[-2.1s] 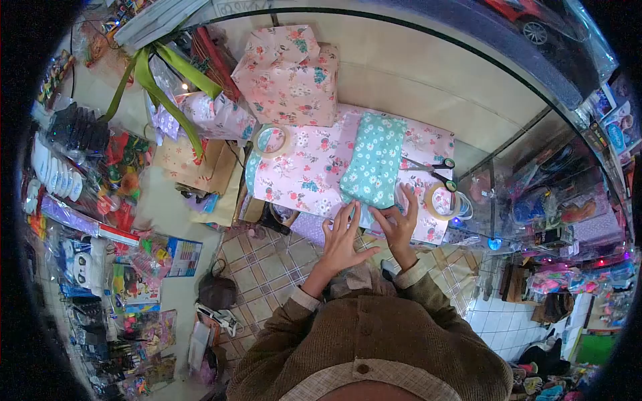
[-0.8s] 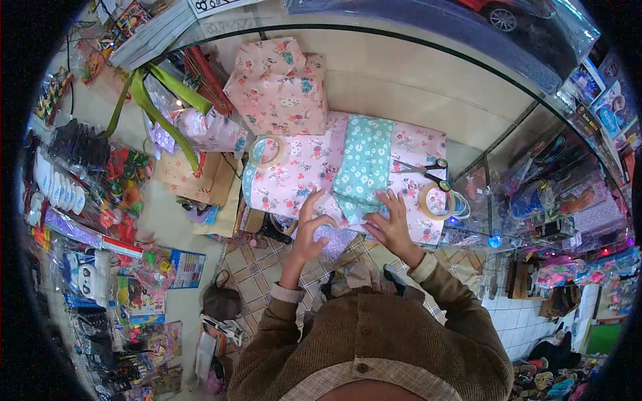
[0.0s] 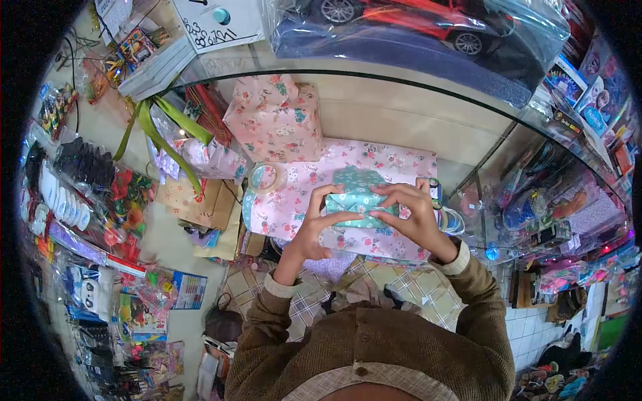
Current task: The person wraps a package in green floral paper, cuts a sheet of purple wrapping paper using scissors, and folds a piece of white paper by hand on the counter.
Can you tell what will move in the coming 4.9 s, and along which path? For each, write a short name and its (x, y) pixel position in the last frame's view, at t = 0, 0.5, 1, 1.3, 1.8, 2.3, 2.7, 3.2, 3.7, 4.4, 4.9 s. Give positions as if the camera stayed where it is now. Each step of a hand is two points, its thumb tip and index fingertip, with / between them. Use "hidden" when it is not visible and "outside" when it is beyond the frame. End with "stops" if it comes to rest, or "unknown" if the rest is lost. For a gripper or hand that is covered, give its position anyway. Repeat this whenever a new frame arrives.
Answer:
green floral wrapped package: (356, 200) (363, 193) (370, 197) (371, 195) (370, 197) stops
left hand: (334, 262)/(356, 214) (362, 248)/(356, 188) (371, 252)/(372, 189) (370, 258)/(369, 186) (365, 261)/(367, 190) (370, 242)/(369, 192) (362, 210)/(372, 193) stops
right hand: (376, 216)/(384, 210) (376, 176)/(384, 146) (376, 186)/(382, 158) (396, 175)/(396, 156) (385, 259)/(377, 250) (403, 176)/(402, 173) (382, 181)/(376, 175) (382, 183)/(372, 176) (384, 184)/(375, 179) (398, 183)/(375, 179) (407, 186)/(380, 179)

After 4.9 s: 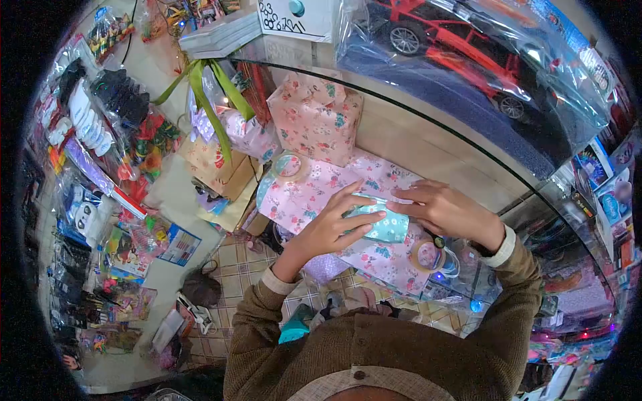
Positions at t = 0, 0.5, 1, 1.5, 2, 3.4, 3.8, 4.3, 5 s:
green floral wrapped package: (378, 220) (377, 215) (375, 217) (374, 204) (372, 206) (361, 203) (360, 202) (359, 199) (367, 198)
left hand: (366, 230)/(382, 216) (371, 223)/(371, 196) (354, 211)/(352, 185) (346, 216)/(340, 193) (349, 213)/(346, 200) (317, 228)/(313, 213) (359, 259)/(349, 254) (353, 250)/(350, 252) (352, 247)/(344, 243)
right hand: (418, 219)/(396, 204) (402, 232)/(400, 188) (391, 245)/(387, 195) (382, 244)/(389, 212) (380, 250)/(384, 219) (361, 267)/(350, 239) (365, 253)/(354, 252) (360, 245)/(358, 242) (359, 238)/(356, 238)

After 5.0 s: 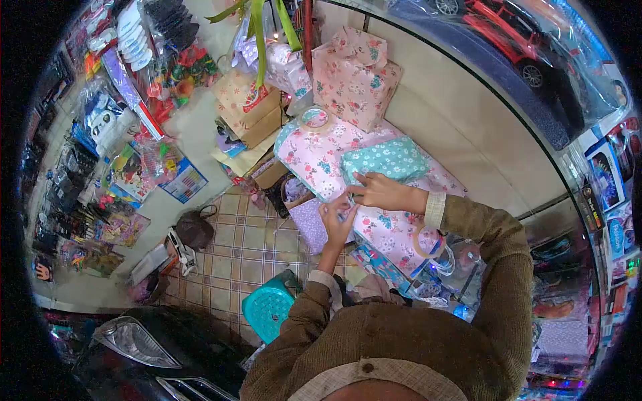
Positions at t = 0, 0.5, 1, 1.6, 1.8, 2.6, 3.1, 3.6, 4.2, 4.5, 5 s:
green floral wrapped package: (383, 162) (384, 161) (385, 164) (386, 166) (387, 166) (387, 167) (385, 168) (380, 171) (371, 169) (368, 170) (375, 169)
left hand: (356, 208)/(349, 202) (353, 205)/(348, 195) (349, 202)/(347, 195) (350, 205)/(346, 197) (349, 204)/(345, 200) (363, 199)/(371, 177) (357, 195)/(370, 180) (328, 191)/(352, 175) (367, 212)/(372, 189) (359, 216)/(365, 194) (353, 210)/(357, 192)
right hand: (366, 199)/(363, 198) (364, 196)/(359, 194) (360, 197)/(352, 190) (361, 195)/(356, 185) (359, 199)/(356, 189) (426, 191)/(424, 177) (431, 189)/(424, 181) (437, 189)/(428, 177) (402, 206)/(398, 189) (400, 210)/(397, 198) (390, 213)/(395, 208)

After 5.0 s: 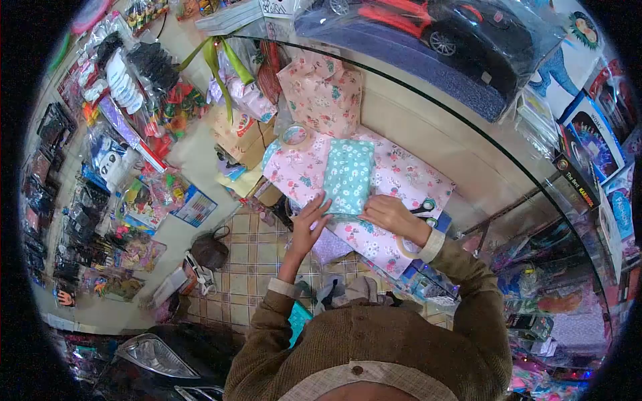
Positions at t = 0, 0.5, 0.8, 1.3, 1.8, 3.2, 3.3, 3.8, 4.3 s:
green floral wrapped package: (348, 177) (341, 184) (340, 182) (343, 180) (343, 182) (339, 223) stops
left hand: (330, 219)/(331, 202) (314, 215)/(303, 197) (348, 213)/(348, 187) (330, 210)/(346, 192) (286, 198)/(288, 188) (343, 243)/(313, 197) (345, 246)/(314, 202) (336, 244)/(344, 207) (338, 243)/(353, 207)
right hand: (364, 219)/(368, 214) (353, 228)/(349, 219) (375, 195)/(366, 182) (383, 196)/(370, 186) (397, 164)/(390, 164) (334, 251)/(355, 215) (339, 256)/(353, 219) (358, 221)/(361, 215) (362, 219)/(367, 219)

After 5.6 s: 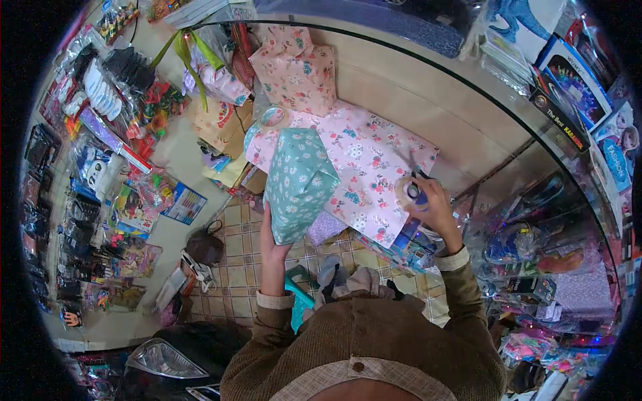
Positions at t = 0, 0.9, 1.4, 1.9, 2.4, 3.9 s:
green floral wrapped package: (299, 182) (353, 198) (366, 169) stops
black-handled scissors: (417, 177) (442, 173) stops
tan tape roll: (412, 194) (452, 189) stops
left hand: (267, 204)/(282, 195) (312, 198)/(315, 194) (316, 141)/(317, 137) (370, 166)/(367, 142) (344, 160)/(342, 138) (330, 148)/(330, 147)
right hand: (410, 211)/(414, 181) (407, 207)/(419, 179) (396, 186)/(415, 163) (372, 175)/(377, 153) (370, 177)/(380, 153) (365, 198)/(368, 151)

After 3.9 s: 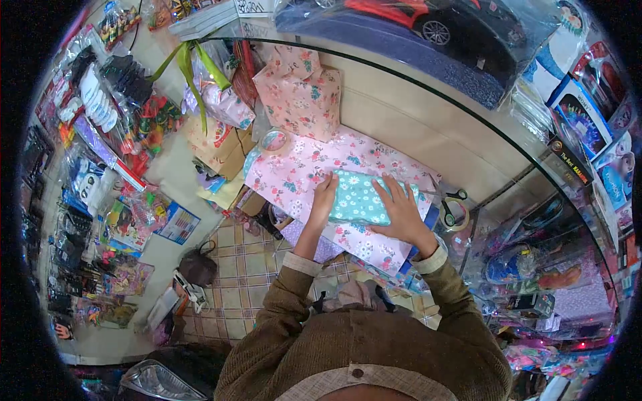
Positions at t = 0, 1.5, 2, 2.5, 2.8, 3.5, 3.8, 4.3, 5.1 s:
purple patterned wrapping paper: (319, 246) (319, 246) (319, 246) (319, 246) (318, 236) (314, 239) (307, 239) (298, 237) (293, 236)
white paper sheets: hidden hidden hidden hidden hidden (311, 265) (311, 259) (321, 245) (313, 248)
left hand: (335, 176)/(333, 174) (263, 288)/(277, 280) (246, 302)/(257, 296) (251, 272)/(257, 271) (263, 267)/(269, 268) (310, 260)/(306, 255) (296, 257)/(297, 255) (280, 260)/(284, 261) (279, 261)/(284, 262)
right hand: (372, 228)/(376, 182) (338, 296)/(330, 282) (295, 295)/(289, 285) (298, 252)/(294, 234) (313, 230)/(307, 219) (314, 263)/(308, 253) (301, 243)/(314, 242) (319, 245)/(331, 237) (312, 261)/(311, 239)

